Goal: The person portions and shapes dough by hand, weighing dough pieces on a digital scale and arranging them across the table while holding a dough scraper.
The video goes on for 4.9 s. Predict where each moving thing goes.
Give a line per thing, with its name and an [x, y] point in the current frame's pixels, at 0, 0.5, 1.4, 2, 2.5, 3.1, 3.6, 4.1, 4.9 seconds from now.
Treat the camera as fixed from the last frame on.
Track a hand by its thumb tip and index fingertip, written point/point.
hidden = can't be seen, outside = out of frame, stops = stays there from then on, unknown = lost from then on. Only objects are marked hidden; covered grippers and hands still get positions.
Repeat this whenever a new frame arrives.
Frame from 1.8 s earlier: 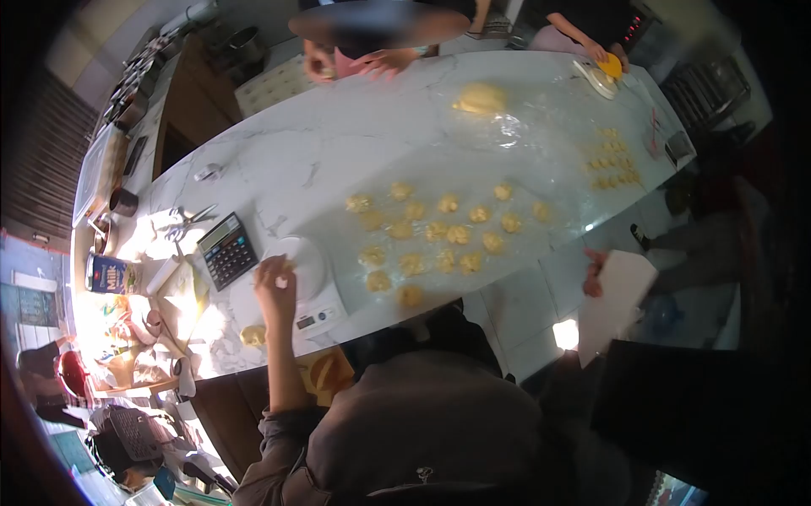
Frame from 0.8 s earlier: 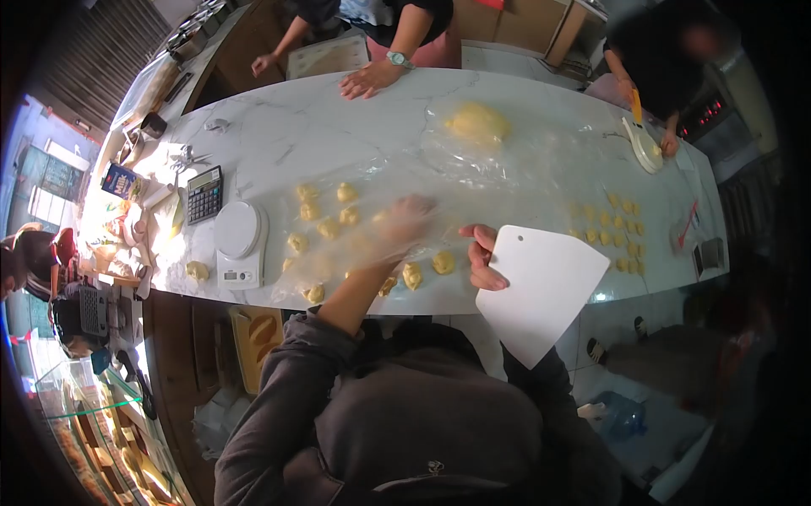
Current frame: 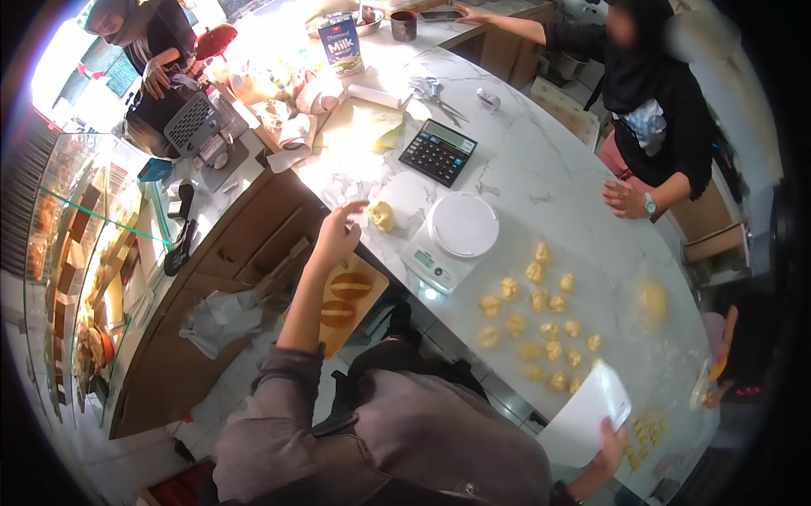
white plastic dough scraper: [585, 415] [394, 208] [362, 197] [563, 257] [576, 311] [574, 317] [577, 323] [559, 309] [356, 226]
small yellow dough ball: hidden hidden [353, 207] [464, 219] stops
left hand: [355, 231]/[369, 207] [365, 217]/[377, 196] [349, 209]/[348, 199] [460, 225]/[467, 206] [275, 342]/[295, 356] [307, 427]/[316, 427] [304, 287]/[331, 303] [369, 212]/[372, 203] [340, 209]/[341, 203]
right hand: [610, 417]/[610, 409] [406, 191]/[431, 171] [364, 164]/[382, 139] [595, 252]/[620, 248] [608, 317]/[627, 316] [604, 326]/[621, 324] [606, 332]/[623, 330] [592, 316]/[613, 311] [357, 207]/[371, 178]

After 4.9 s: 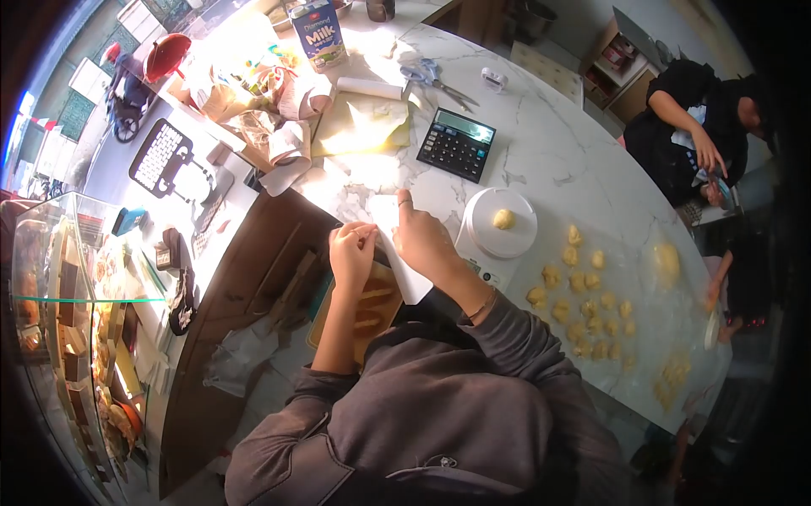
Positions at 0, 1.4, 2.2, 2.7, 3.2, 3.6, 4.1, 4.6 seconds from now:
white plastic dough scraper: [399, 250] [627, 260] [631, 338] [635, 338] [629, 345] [620, 333] [479, 280] [434, 271]
yellow dough lump: hidden [403, 224] [402, 225] [413, 230] [423, 228] [429, 206] [418, 219] [418, 209]
left hand: [370, 230]/[369, 223] [506, 217]/[505, 208] [396, 226]/[389, 212] [411, 228]/[400, 207] [409, 210]/[411, 202] [407, 203]/[410, 194] [402, 235]/[399, 229] [398, 239]/[395, 231]
right hand: [396, 229]/[405, 192] [665, 263]/[684, 246] [661, 345]/[674, 332] [664, 342]/[674, 329] [656, 350]/[666, 339] [649, 334]/[662, 320] [484, 264]/[497, 224] [416, 237]/[413, 208]

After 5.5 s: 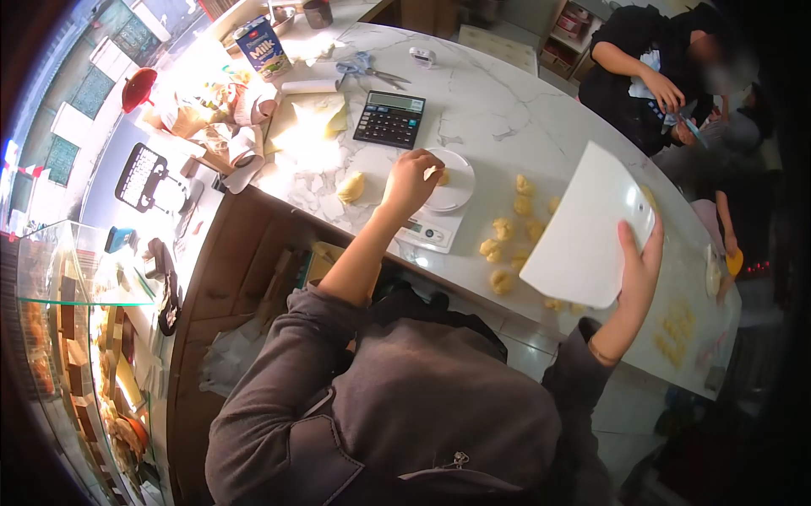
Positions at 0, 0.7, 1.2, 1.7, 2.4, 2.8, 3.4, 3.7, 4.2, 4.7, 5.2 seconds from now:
white plastic dough scraper: [587, 230] [603, 273] [604, 279] [604, 285] [601, 283] [600, 282] [623, 379] [581, 446] [623, 369] [675, 341] [661, 362]
small yellow dough ball: [440, 177] [440, 177] [440, 177] [440, 177] [440, 177] [440, 177] [440, 178] [438, 174] [558, 360] [638, 287] [628, 283]
clear plastic sheet: [522, 240] [522, 240] [522, 240] [522, 240] [522, 240] [522, 240] [522, 240] [522, 240] [599, 280] [607, 279] [599, 276]
left hand: [438, 173]/[439, 166] [603, 392]/[612, 364] [576, 321]/[593, 307] [348, 277]/[345, 270] [350, 277]/[348, 267] [365, 252]/[366, 245] [439, 184]/[447, 171] [445, 173]/[449, 167] [569, 359]/[565, 358] [639, 305]/[638, 293] [619, 309]/[633, 293]
right hand: [625, 222]/[642, 202] [635, 265]/[648, 249] [634, 276]/[648, 259] [634, 279]/[646, 264] [631, 275]/[644, 260] [630, 275]/[643, 260] [641, 392]/[651, 380] [609, 431]/[610, 408] [633, 331]/[619, 324] [670, 285]/[656, 282] [657, 312]/[645, 311]

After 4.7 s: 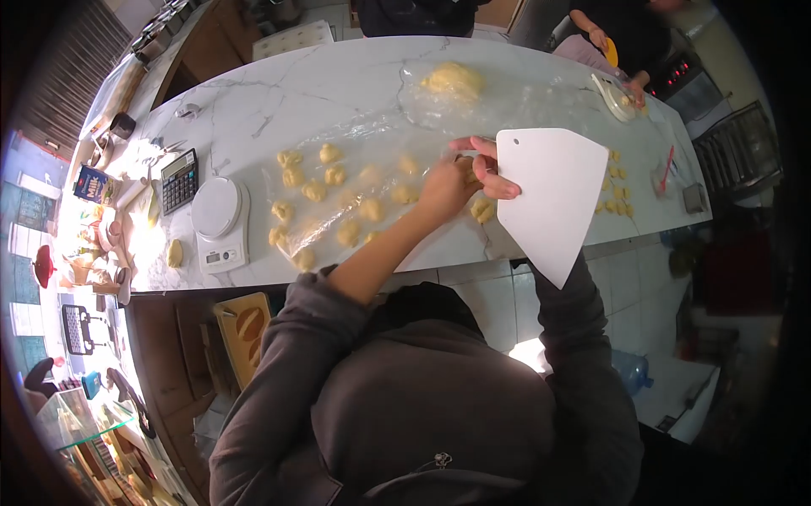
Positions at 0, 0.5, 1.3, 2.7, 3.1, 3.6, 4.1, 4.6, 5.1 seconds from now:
white plastic dough scraper: [551, 196] [558, 233] [458, 245] [147, 222] [227, 167] [261, 200] [261, 207] [261, 224] [142, 257]
small yellow dough ball: hidden hidden hidden [158, 272] [200, 200] [213, 205] stops
clear plastic sheet: [374, 190] [354, 197] [268, 206] stops
left hand: [484, 184]/[478, 172] [475, 203]/[480, 176] [166, 270]/[153, 264] [147, 276]/[143, 274] [184, 212]/[177, 198] [167, 258]/[158, 243] [172, 261]/[166, 248] [173, 259]/[166, 251] [169, 263]/[165, 256]
right hand: [482, 135]/[456, 146] [505, 178]/[484, 187] [456, 208]/[459, 198] [140, 204]/[139, 176] [218, 137]/[239, 104] [254, 170]/[281, 141] [255, 176]/[283, 147] [258, 197]/[285, 166] [138, 244]/[142, 206]

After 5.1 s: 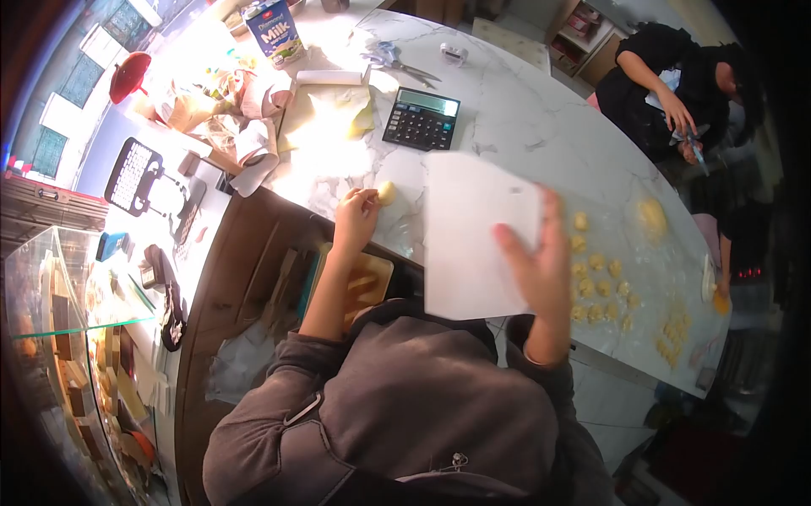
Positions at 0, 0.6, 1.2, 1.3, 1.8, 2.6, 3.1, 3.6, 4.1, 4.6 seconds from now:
white plastic dough scraper: [479, 235] [665, 374] [618, 375] [623, 371] [674, 353] [623, 369] [606, 368] [613, 334] [416, 192] [561, 202]
small yellow dough ball: [480, 190] [480, 190] [537, 254] [563, 318] [630, 268] [627, 265] [627, 265] hidden hidden hidden
yellow dough lump: [385, 194] [386, 192] [386, 192] [386, 192] [386, 192] [386, 192] [386, 192] [386, 192] [382, 192] [459, 178]
clear plastic sheet: [593, 276] [593, 276] [593, 276] [591, 283] [638, 290] [615, 291] [587, 282] [569, 263] stops
left hand: [378, 204]/[377, 193] [476, 206]/[486, 171] [551, 268]/[554, 254] [574, 330]/[576, 317] [635, 292]/[638, 284] [588, 375]/[586, 362] [530, 291]/[520, 291] [390, 209]/[376, 179] [381, 203]/[373, 174] [455, 186]/[452, 156]
right hand: [503, 226]/[527, 185] [676, 392]/[676, 378] [632, 341]/[623, 338] [633, 338]/[625, 334] [677, 305]/[668, 302] [634, 340]/[628, 335] [620, 339]/[612, 336] [632, 317]/[631, 304] [416, 161]/[430, 129] [592, 183]/[607, 157]

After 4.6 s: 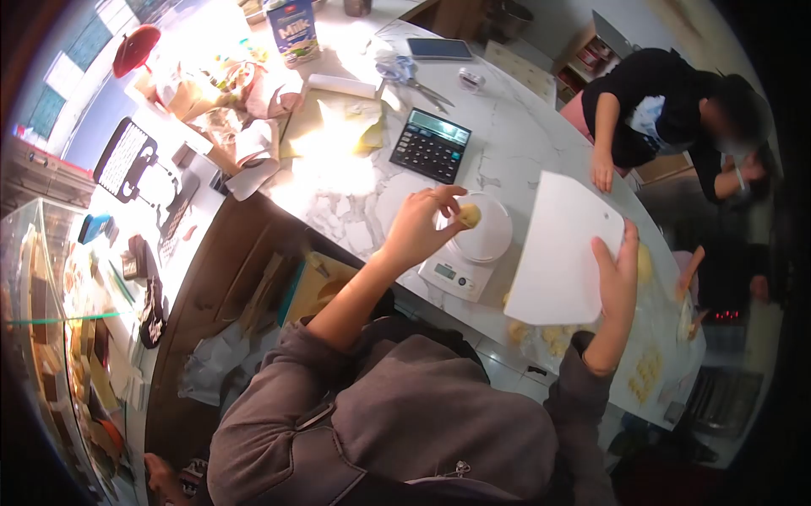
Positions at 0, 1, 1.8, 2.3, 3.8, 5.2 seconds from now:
white plastic dough scraper: [564, 253] [592, 321] [593, 327] [591, 317] [518, 222] [610, 287]
yellow dough lump: [468, 216] [509, 229] stops
left hand: [464, 225]/[465, 195] [376, 196]/[374, 188] [376, 197]/[375, 188] [435, 197]/[442, 180] [472, 228]/[475, 218] [400, 224]/[401, 214]
right hand: [596, 240]/[613, 215] [626, 323]/[638, 311] [625, 331]/[637, 318] [622, 319]/[635, 306] [544, 215]/[568, 212] [642, 295]/[650, 289]

